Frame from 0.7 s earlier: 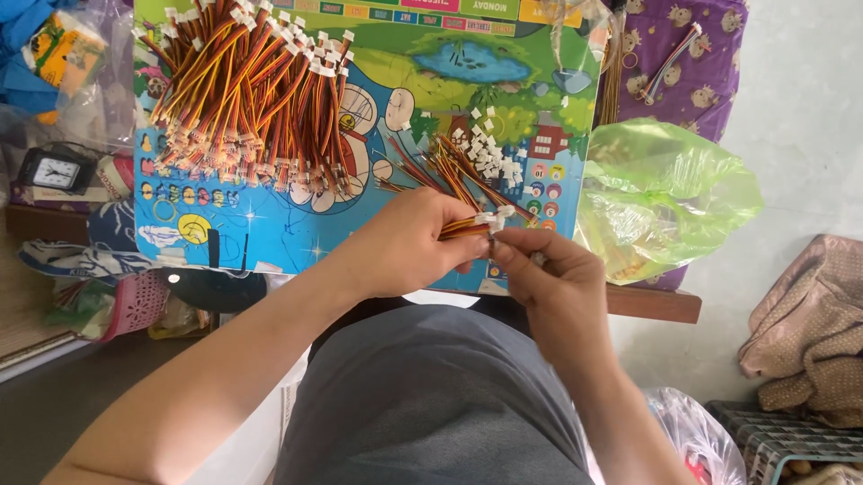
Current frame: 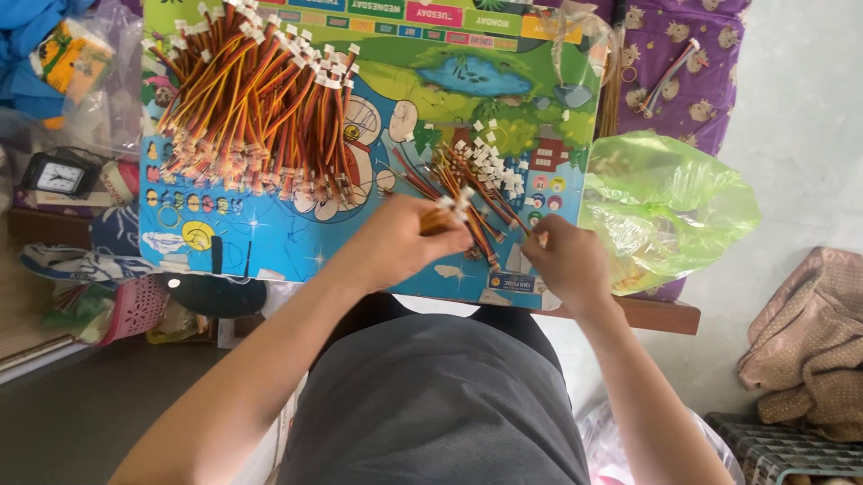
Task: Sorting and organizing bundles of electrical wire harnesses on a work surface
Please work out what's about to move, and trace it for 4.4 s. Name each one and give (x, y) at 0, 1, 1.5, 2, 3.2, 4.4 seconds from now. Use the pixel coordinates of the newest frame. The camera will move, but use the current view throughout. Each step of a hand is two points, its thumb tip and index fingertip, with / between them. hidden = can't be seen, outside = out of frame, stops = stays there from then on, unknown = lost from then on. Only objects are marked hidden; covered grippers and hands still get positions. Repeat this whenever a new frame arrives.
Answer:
bundle of orange-brown wires with white connectors: (442, 218) (432, 187) (459, 232) (442, 229) (466, 242) (468, 240)
single orange-brown wire harness: (504, 207) (487, 241) (488, 223) (489, 207) (469, 291) (486, 271)
left hand: (470, 245)/(448, 260) (506, 202)/(506, 209) (515, 251)/(512, 272) (498, 245)/(483, 275) (495, 303)/(487, 305) (490, 289)/(472, 288)
right hand: (529, 238)/(537, 236) (513, 260)/(496, 257) (530, 233)/(514, 225) (522, 255)/(506, 226) (526, 286)/(514, 264) (518, 287)/(513, 266)

